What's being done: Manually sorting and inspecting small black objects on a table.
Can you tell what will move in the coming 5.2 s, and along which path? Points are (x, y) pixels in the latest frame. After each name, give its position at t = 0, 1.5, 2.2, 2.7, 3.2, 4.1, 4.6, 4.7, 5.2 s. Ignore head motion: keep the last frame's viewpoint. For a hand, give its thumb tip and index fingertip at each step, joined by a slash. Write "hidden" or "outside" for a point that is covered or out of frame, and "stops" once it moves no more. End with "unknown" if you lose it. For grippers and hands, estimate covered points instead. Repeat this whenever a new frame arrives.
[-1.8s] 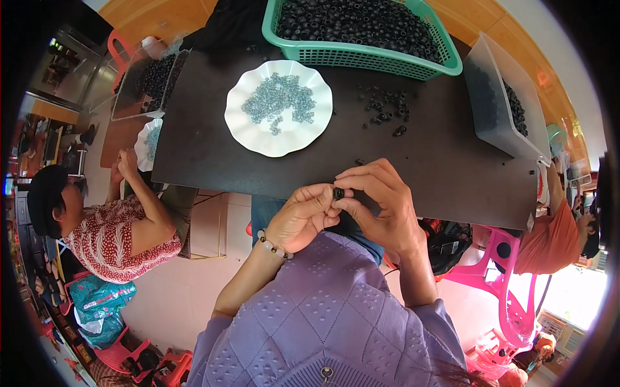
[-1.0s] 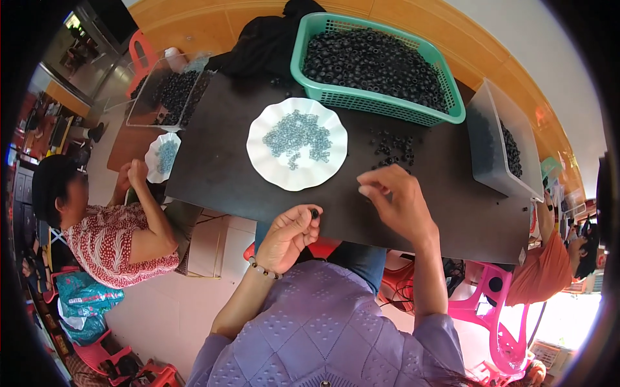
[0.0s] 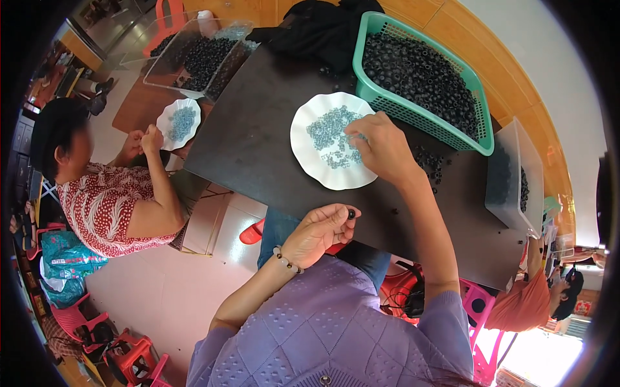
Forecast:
black plastic shell: (351, 214) (357, 233) (371, 229) (363, 217) (367, 221) (378, 222) (383, 223) stops
small black plastic cap: (394, 211) (394, 211) (394, 211) (394, 211) (398, 210) (416, 216) (408, 219) (408, 218) (404, 223)
tiny translucent blue ring: hidden (364, 238) (363, 225) (363, 217) (367, 221) (379, 222) (384, 223) stops
left hand: (342, 207)/(356, 215) (346, 232)/(356, 225) (363, 229)/(369, 224) (353, 214)/(365, 217) (357, 216)/(368, 220) (370, 216)/(380, 221) (375, 219)/(384, 222) stops
right hand: (357, 141)/(352, 133) (375, 238)/(376, 235) (381, 232)/(389, 225) (413, 208)/(418, 207) (400, 210)/(403, 205) (418, 219)/(416, 207) (408, 223)/(410, 214) (408, 221)/(410, 213) (406, 226)/(407, 220)

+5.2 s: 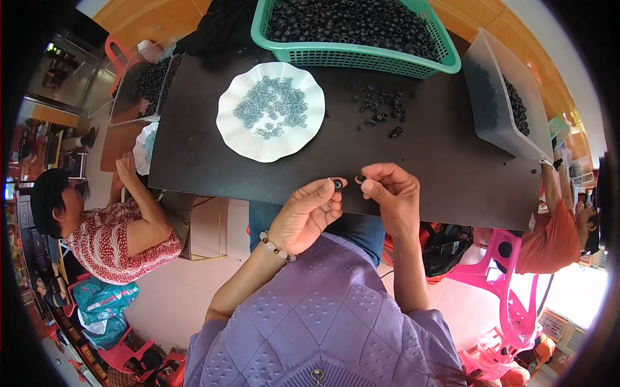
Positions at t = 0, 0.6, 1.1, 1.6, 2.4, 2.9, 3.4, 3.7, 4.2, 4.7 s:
black plastic shell: (337, 184) (341, 193) (341, 199) (343, 202) (346, 218) (342, 219) (343, 228) (342, 230) (347, 225) (358, 200)
small black plastic cap: (360, 178) (351, 200) (348, 203) (348, 206) (351, 220) (345, 221) (344, 229) (343, 231) (349, 226) (360, 201)
left hand: (325, 182)/(341, 183) (327, 190)/(342, 190) (329, 197)/(341, 193) (331, 200)/(344, 197) (340, 216)/(351, 215) (329, 212)/(341, 226) (329, 227)/(344, 229) (335, 232)/(348, 227) (343, 229)/(350, 230) (341, 193)/(357, 205)
right hand: (365, 181)/(366, 173) (356, 207)/(359, 195) (352, 210)/(354, 197) (352, 212)/(354, 201) (349, 237)/(336, 205) (340, 235)/(332, 206) (339, 243)/(328, 215) (337, 243)/(328, 218) (340, 239)/(334, 213) (361, 212)/(350, 187)

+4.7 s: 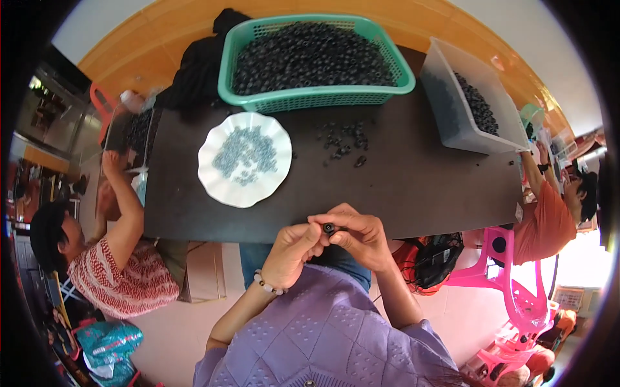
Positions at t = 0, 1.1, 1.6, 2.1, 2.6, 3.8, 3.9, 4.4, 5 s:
black plastic shell: (360, 162) (360, 162) (365, 158) (352, 178) (312, 227) (264, 222) (263, 221) (269, 222) (272, 232)
left hand: (312, 225)/(330, 233) (292, 209)/(308, 213) (297, 212)/(311, 210) (303, 209)/(317, 208) (304, 222)/(320, 225) (261, 221)/(278, 219) (261, 220)/(279, 218) (265, 225)/(279, 216) (275, 232)/(285, 223)
right hand: (331, 238)/(320, 218) (466, 102)/(468, 98) (369, 164)/(364, 151) (355, 188)/(352, 173) (323, 232)/(312, 216) (270, 170)/(267, 170) (268, 170)/(268, 171) (285, 214)/(280, 211) (290, 228)/(288, 221)

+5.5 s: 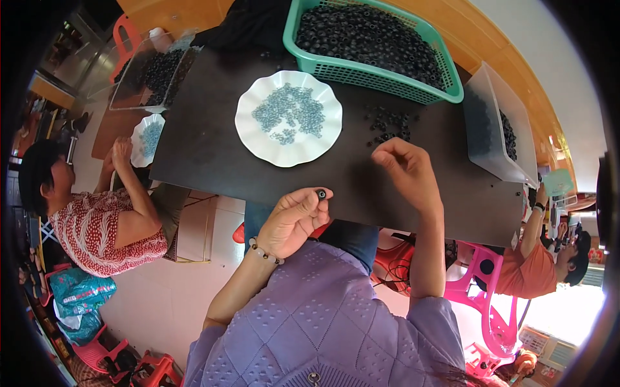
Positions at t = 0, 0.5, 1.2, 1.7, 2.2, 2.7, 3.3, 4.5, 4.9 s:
black plastic shell: (321, 193) (323, 190) (322, 189) (324, 191) (326, 194) (335, 197) (339, 200) (345, 208) (345, 211)
small black plastic cap: (369, 144) (369, 144) (381, 155) (381, 171) (385, 179) (363, 195) (360, 200) (356, 208) (353, 211)
tiny translucent blue ring: (322, 194) (324, 191) (323, 189) (324, 191) (326, 194) (336, 197) (340, 200) (346, 208) hidden
left hand: (311, 194)/(328, 194) (313, 191)/(328, 190) (312, 189)/(328, 187) (314, 192)/(329, 191) (316, 195)/(331, 194) (325, 196)/(339, 196) (329, 197)/(344, 199) (333, 205)/(346, 206) (334, 208)/(346, 210)
right hand: (374, 164)/(376, 163) (382, 152)/(385, 145) (388, 153)/(380, 151) (392, 170)/(380, 162) (392, 179)/(385, 171) (368, 197)/(364, 184) (366, 200)/(363, 194) (359, 215)/(361, 205) (358, 215)/(358, 206)

